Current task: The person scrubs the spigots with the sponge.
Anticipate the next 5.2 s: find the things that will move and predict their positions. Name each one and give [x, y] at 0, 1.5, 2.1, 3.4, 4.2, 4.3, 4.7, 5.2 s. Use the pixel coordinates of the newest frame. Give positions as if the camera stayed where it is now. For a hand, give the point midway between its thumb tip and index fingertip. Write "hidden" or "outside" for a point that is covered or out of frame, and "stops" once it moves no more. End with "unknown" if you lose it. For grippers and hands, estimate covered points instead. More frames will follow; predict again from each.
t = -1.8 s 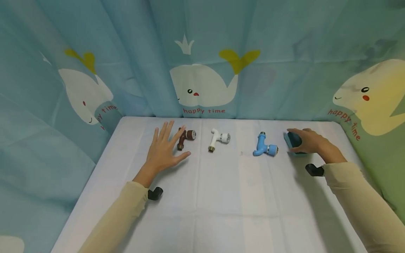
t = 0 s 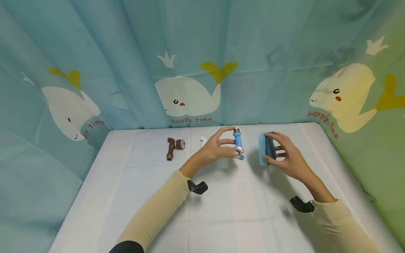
blue spigot: [239, 145] [214, 154] [208, 147] [209, 156] [207, 153] [207, 153] [208, 155] [213, 161]
blue sponge: [267, 149] [228, 151] [228, 157] [221, 151] [223, 158] [226, 157] [224, 150] [221, 144]
left hand: [236, 139] [211, 149] [203, 144] [205, 150] [203, 149] [203, 150] [207, 151] [209, 156]
right hand: [266, 147] [224, 154] [221, 157] [218, 157] [217, 161] [219, 161] [218, 160] [218, 154]

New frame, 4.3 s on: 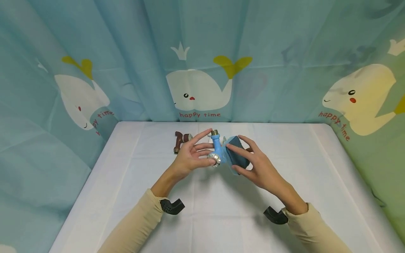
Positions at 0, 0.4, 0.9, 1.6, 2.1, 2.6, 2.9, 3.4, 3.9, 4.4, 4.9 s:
blue spigot: [217, 149] [218, 151] [222, 157] [220, 167] [216, 151] [211, 143] [210, 141] [211, 144] [210, 142] [205, 147] [208, 151]
blue sponge: [236, 154] [234, 147] [232, 141] [238, 148] [232, 150] [229, 155] [228, 153] [227, 150] [223, 155] [228, 155] [234, 155]
left hand: [213, 146] [217, 147] [219, 152] [221, 166] [214, 150] [206, 141] [204, 139] [206, 141] [206, 141] [205, 141] [205, 154]
right hand: [229, 157] [228, 157] [228, 150] [234, 150] [230, 151] [224, 156] [224, 154] [224, 151] [219, 154] [224, 155] [232, 154]

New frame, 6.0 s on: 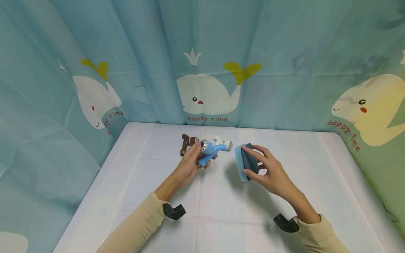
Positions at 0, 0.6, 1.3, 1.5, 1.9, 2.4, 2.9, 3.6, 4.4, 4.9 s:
blue spigot: [209, 152] [217, 155] [218, 159] [218, 163] [218, 165] [218, 167] [218, 171] [211, 152] [212, 147] [211, 145]
blue sponge: [247, 162] [234, 159] [234, 153] [231, 155] [231, 149] [229, 150] [234, 157] [231, 160] stops
left hand: [206, 144] [216, 154] [217, 158] [217, 159] [217, 161] [217, 160] [218, 169] [210, 151] [209, 147] [209, 145]
right hand: [244, 161] [233, 159] [228, 164] [227, 165] [226, 161] [226, 161] [232, 156] [226, 161] stops

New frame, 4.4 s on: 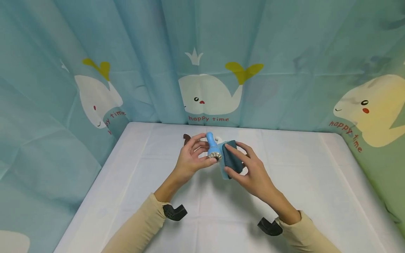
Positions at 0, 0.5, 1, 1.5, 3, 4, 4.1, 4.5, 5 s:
blue spigot: [213, 148] [213, 145] [215, 153] [215, 151] [209, 151] [212, 155] [212, 157] [211, 166] [214, 164]
blue sponge: [231, 159] [232, 157] [234, 160] [242, 158] [240, 159] [225, 153] [224, 155] [223, 154] [229, 145]
left hand: [211, 147] [210, 145] [213, 152] [210, 152] [206, 149] [212, 154] [213, 155] [215, 157] [215, 159]
right hand: [225, 160] [225, 160] [229, 156] [239, 156] [237, 159] [220, 164] [220, 165] [220, 165] [224, 159]

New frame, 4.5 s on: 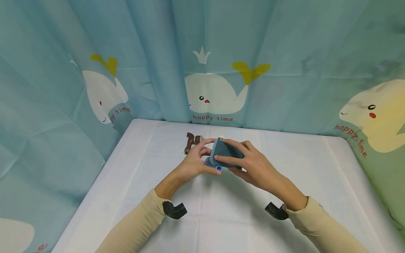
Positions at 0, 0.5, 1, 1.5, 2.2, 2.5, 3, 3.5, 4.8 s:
blue spigot: [215, 164] [217, 163] [220, 165] [221, 172] [215, 152] [214, 149] [213, 149] [212, 145] [211, 150]
blue sponge: [227, 153] [233, 145] [237, 146] [241, 155] [229, 157] [228, 156] [231, 154] [225, 157] [230, 159]
left hand: [219, 156] [219, 158] [221, 167] [222, 174] [216, 153] [214, 151] [214, 151] [211, 152] [210, 150]
right hand: [224, 164] [228, 158] [237, 147] [241, 153] [225, 164] [226, 163] [227, 162] [223, 165] [226, 161]

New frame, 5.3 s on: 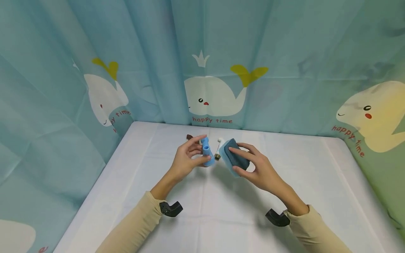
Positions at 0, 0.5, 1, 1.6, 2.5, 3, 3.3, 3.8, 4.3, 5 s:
blue spigot: [207, 152] [207, 150] [207, 145] [209, 146] [213, 162] [208, 150] [209, 151] [209, 158] [208, 160] [205, 166]
blue sponge: [235, 157] [236, 158] [226, 150] [226, 154] [226, 143] [226, 159] [235, 155] [240, 156] [243, 156] [245, 157]
left hand: [208, 148] [209, 152] [208, 147] [203, 143] [211, 155] [207, 146] [206, 140] [208, 153] [208, 160] [205, 156]
right hand: [232, 160] [234, 160] [225, 153] [221, 154] [222, 154] [224, 159] [231, 157] [237, 158] [242, 158] [243, 159]

